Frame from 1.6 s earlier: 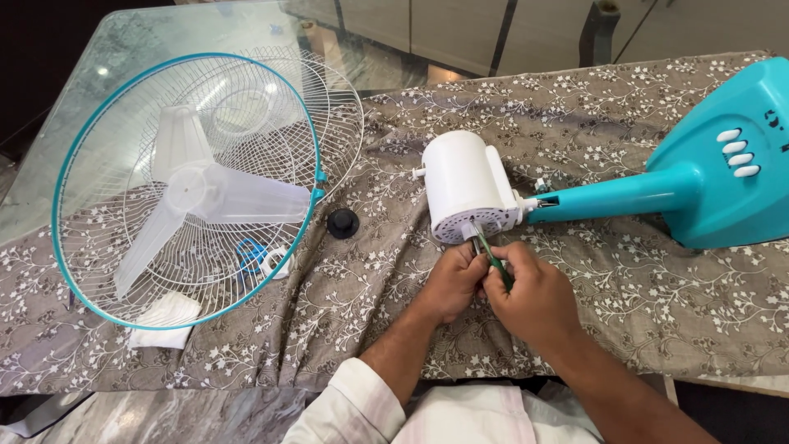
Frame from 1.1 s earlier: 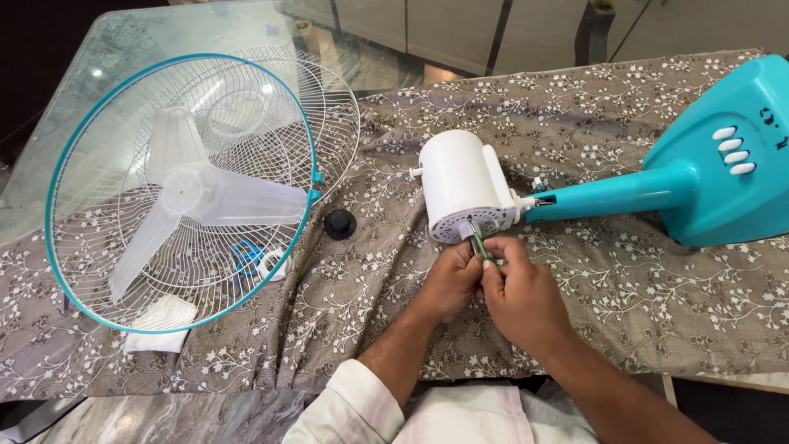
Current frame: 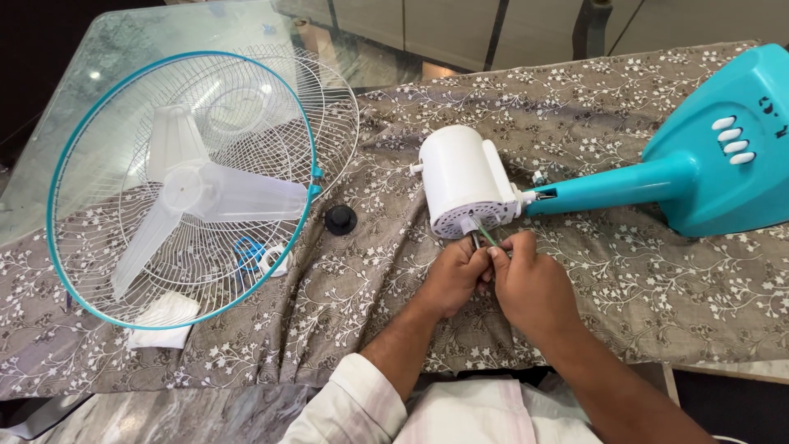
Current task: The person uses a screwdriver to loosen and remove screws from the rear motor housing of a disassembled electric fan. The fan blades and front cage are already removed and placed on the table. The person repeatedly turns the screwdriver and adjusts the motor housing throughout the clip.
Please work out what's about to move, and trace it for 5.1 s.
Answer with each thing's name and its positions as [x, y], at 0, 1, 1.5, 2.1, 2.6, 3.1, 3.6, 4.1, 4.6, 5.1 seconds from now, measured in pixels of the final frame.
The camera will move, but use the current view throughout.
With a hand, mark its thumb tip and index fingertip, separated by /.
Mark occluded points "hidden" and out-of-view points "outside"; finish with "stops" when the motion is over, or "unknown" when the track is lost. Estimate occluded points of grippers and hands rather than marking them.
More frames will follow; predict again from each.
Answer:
right hand: [493, 251]/[511, 246] [497, 247]/[503, 237] [507, 240]/[522, 250] [498, 237]/[517, 241] [502, 237]/[504, 245] [497, 247]/[508, 249] [499, 252]/[517, 245] [500, 253]/[513, 247] [503, 247]/[504, 244] [499, 254]/[510, 244]

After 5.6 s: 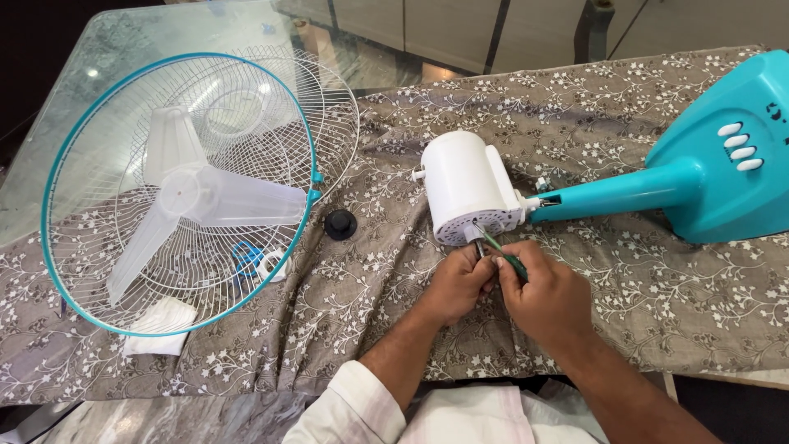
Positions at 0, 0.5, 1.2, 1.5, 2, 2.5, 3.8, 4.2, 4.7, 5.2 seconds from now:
green-handled screwdriver: [505, 255] [495, 250] [495, 254] [498, 254] [497, 256] [501, 264] [529, 282] [517, 292] [481, 314] [478, 307]
left hand: [496, 258]/[500, 268] [495, 258]/[502, 268] [493, 255]/[497, 268] [491, 255]/[497, 270] [490, 254]/[496, 266] [493, 254]/[500, 269] [494, 298]/[491, 294] [522, 322]/[507, 307] [465, 320]/[468, 301] [457, 309]/[477, 296]
right hand: [499, 260]/[509, 252] [500, 260]/[510, 256] [497, 254]/[502, 257] [495, 258]/[507, 255] [509, 246]/[501, 251] [502, 253]/[501, 253] [529, 268]/[518, 267] [521, 286]/[512, 283] [532, 254]/[514, 273] [516, 266]/[508, 273]

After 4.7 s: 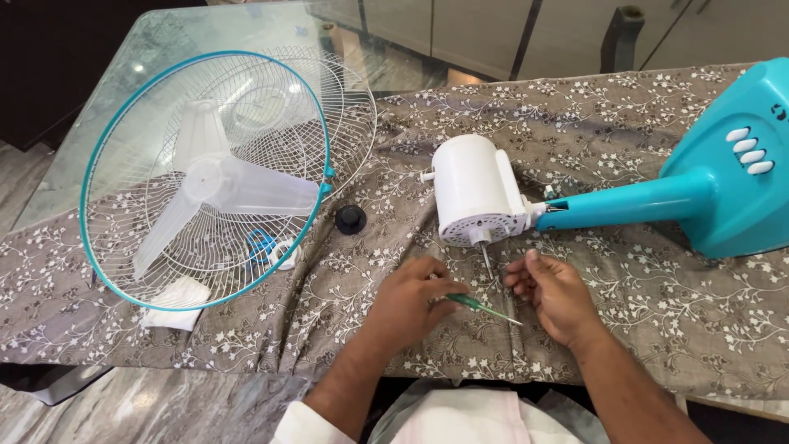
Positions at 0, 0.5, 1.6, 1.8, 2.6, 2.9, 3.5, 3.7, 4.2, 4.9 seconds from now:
green-handled screwdriver: [475, 305] [473, 299] [469, 286] [469, 286] [469, 286] [475, 269] [567, 248] [549, 237] [507, 243] [511, 249]
left hand: [459, 310]/[463, 292] [453, 300]/[473, 288] [428, 204]/[455, 209] [427, 186]/[469, 196] [436, 190]/[478, 194] stops
right hand: [534, 252]/[514, 270] [517, 264]/[509, 270] [488, 233]/[479, 255] [485, 232]/[480, 254] [485, 258]/[481, 256] [465, 280]/[480, 259] [570, 234]/[572, 240] [586, 233]/[591, 237] [513, 270]/[513, 244] [511, 262]/[511, 231]

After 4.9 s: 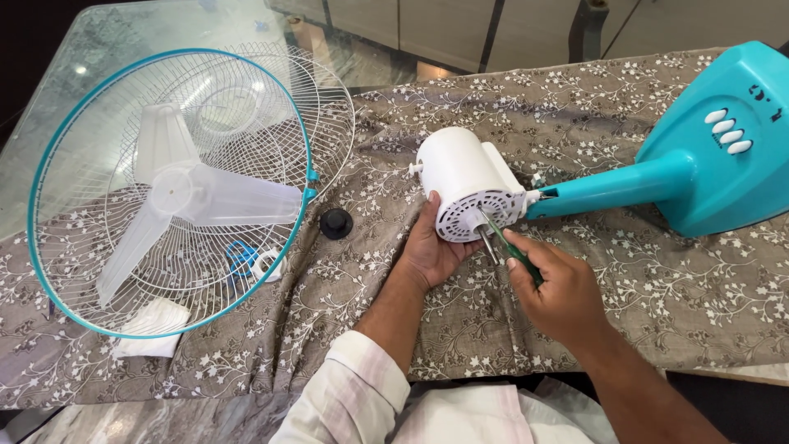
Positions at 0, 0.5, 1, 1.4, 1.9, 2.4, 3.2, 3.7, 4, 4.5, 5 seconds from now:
green-handled screwdriver: [515, 253] [499, 241] [519, 237] [505, 242] [502, 229] [512, 236] [499, 223] [499, 226] [510, 234] [511, 237] [511, 228]
right hand: [511, 263]/[508, 232] [504, 254]/[503, 228] [534, 231]/[512, 220] [501, 247]/[501, 224] [506, 232]/[510, 226] [522, 224]/[512, 228] [511, 247]/[505, 225] [509, 227]/[498, 224] [522, 226]/[519, 233] [511, 244]/[505, 228] [519, 246]/[511, 230]

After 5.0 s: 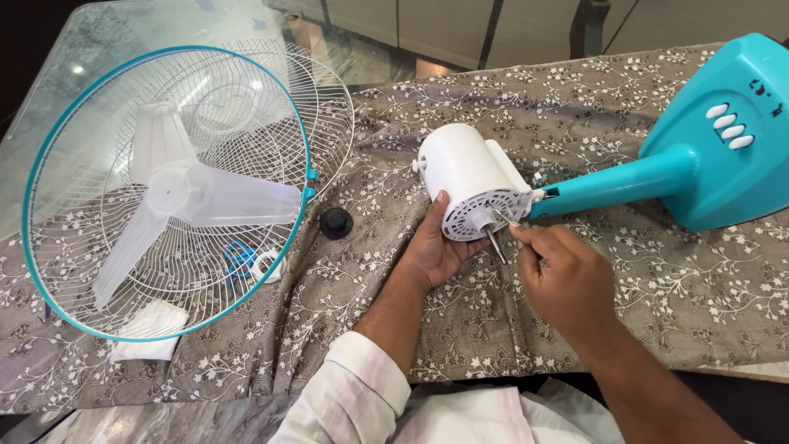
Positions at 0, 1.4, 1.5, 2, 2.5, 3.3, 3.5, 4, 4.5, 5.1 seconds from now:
right hand: [522, 245]/[514, 228] [519, 243]/[509, 222] [520, 245]/[510, 226] [522, 242]/[512, 224] [525, 241]/[509, 225] [527, 221]/[510, 222] [521, 230]/[509, 230] [523, 244]/[518, 224] [520, 245]/[518, 227] [510, 246]/[512, 231]

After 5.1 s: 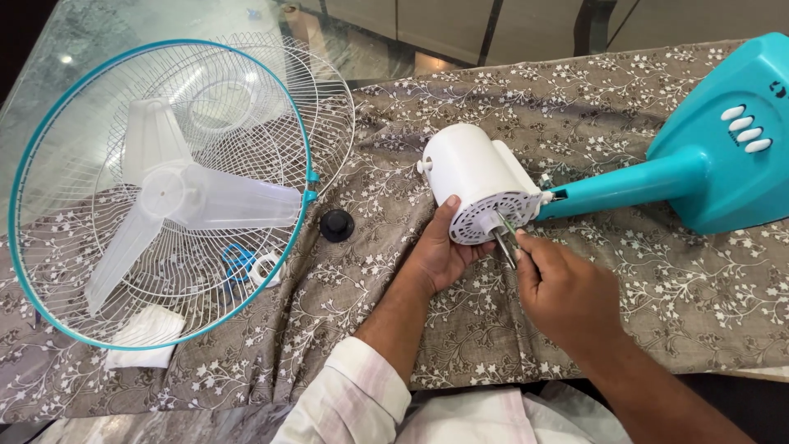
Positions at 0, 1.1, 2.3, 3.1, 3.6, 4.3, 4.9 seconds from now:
green-handled screwdriver: [518, 237] [585, 288] [579, 290] [581, 292] [584, 304] stops
left hand: [453, 196]/[482, 204] [453, 213]/[459, 189] [392, 255]/[383, 229] [363, 278]/[355, 278] [460, 309]/[453, 294] [469, 303]/[451, 272] [399, 249]/[444, 248]
right hand: [519, 253]/[521, 238] [564, 278]/[567, 266] [557, 279]/[562, 268] [560, 281]/[565, 269] [529, 312]/[534, 290] [504, 293]/[495, 292] [484, 227]/[476, 243]

